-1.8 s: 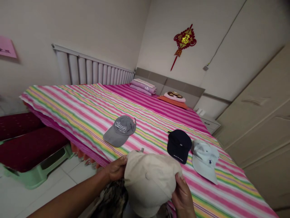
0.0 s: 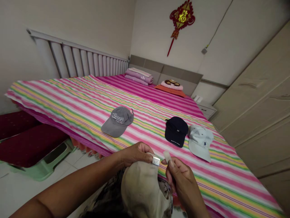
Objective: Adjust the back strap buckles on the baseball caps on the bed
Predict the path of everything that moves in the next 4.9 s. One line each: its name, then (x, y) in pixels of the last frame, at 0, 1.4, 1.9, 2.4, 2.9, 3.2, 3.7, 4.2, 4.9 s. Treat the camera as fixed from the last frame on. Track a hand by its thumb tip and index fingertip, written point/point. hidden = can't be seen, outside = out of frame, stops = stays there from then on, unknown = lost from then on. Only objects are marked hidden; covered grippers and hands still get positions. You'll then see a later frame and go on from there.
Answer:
beige baseball cap: (144, 190) (144, 192) (144, 192) (143, 191) (141, 189) (139, 189) (138, 185) (138, 185) (141, 185)
left hand: (153, 159)/(155, 159) (156, 161)/(155, 161) (156, 161)/(155, 161) (157, 160)/(156, 160) (155, 157)/(158, 156) (154, 168)/(155, 157) (154, 159)/(157, 156) (156, 161)/(160, 155) (154, 158)/(154, 149)
right hand: (168, 158)/(164, 166) (162, 165)/(164, 175) (162, 162)/(164, 170) (163, 160)/(164, 168) (162, 160)/(163, 166) (161, 160)/(162, 167) (159, 160)/(161, 168) (159, 158)/(161, 166) (162, 156)/(159, 164)

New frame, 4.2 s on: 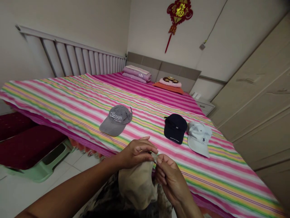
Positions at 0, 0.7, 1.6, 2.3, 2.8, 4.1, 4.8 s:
beige baseball cap: (137, 184) (140, 184) (143, 185) (156, 187) (157, 191) (153, 201) (152, 200)
left hand: (154, 159)/(159, 153) (152, 156)/(152, 147) (154, 149)/(154, 143) (161, 148)/(158, 143) (161, 152)/(156, 155) (158, 159)/(153, 159) (160, 158)/(155, 157)
right hand: (158, 156)/(160, 164) (161, 154)/(158, 162) (158, 155)/(159, 159) (157, 158)/(161, 158) (157, 161)/(159, 160) (169, 164)/(171, 170) (163, 160)/(167, 167)

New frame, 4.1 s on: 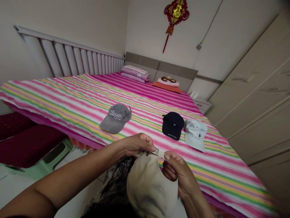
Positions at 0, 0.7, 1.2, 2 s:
left hand: (156, 151)/(151, 151) (158, 150)/(153, 150) (158, 153)/(155, 152) (156, 162)/(155, 151)
right hand: (166, 155)/(167, 160) (160, 152)/(164, 158) (163, 152)/(165, 158) (162, 157)/(165, 164)

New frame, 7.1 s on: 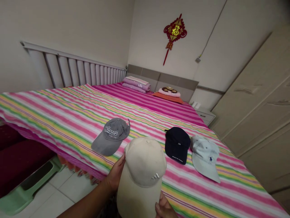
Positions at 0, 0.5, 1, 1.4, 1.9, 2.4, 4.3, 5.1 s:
beige baseball cap: (142, 176) (155, 140) (152, 133) (151, 134) stops
gray "Always" baseball cap: (112, 136) (112, 136) (112, 136) (112, 136) (112, 136) (112, 136) (127, 132) (157, 206)
left hand: (129, 154)/(141, 158) (139, 150)/(142, 147) (142, 140)/(140, 136) (140, 141)/(140, 137) (140, 139)/(140, 138) (143, 147)/(144, 140) (116, 153)/(117, 146) (123, 178)/(135, 180)
right hand: (157, 204)/(150, 184) (161, 157)/(161, 146) (159, 143)/(157, 143) (158, 145)/(156, 145) (157, 146)/(155, 146) (155, 149)/(157, 146) unknown

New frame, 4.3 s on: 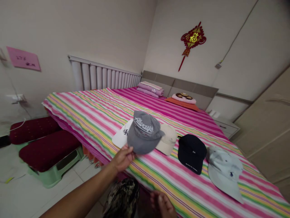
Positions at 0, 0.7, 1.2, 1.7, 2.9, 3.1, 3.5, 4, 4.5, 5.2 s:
gray "Always" baseball cap: (144, 132) (170, 205) (175, 215) outside outside outside outside outside outside outside
left hand: (135, 149)/(135, 143) (142, 171)/(151, 175) (148, 178)/(166, 182) (150, 165)/(162, 166) (164, 186)/(166, 184) (165, 186)/(166, 185) (170, 194)/(169, 195) (173, 192)/(172, 195) (171, 192)/(172, 194) (173, 197)/(172, 195)

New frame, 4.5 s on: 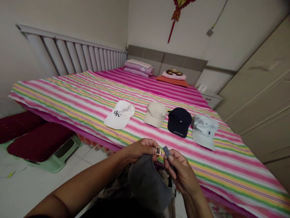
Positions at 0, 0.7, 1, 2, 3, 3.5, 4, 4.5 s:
left hand: (158, 150)/(159, 152) (159, 153)/(158, 152) (157, 153)/(157, 151) (156, 152)/(155, 150) (159, 155)/(155, 155) (156, 152)/(153, 152) (155, 153)/(151, 152) (157, 160)/(160, 153)
right hand: (168, 154)/(165, 158) (163, 153)/(163, 159) (161, 154)/(160, 160) (160, 150)/(158, 155) (156, 157)/(157, 152) (159, 160)/(160, 158) (158, 160)/(159, 148) (161, 158)/(162, 157)

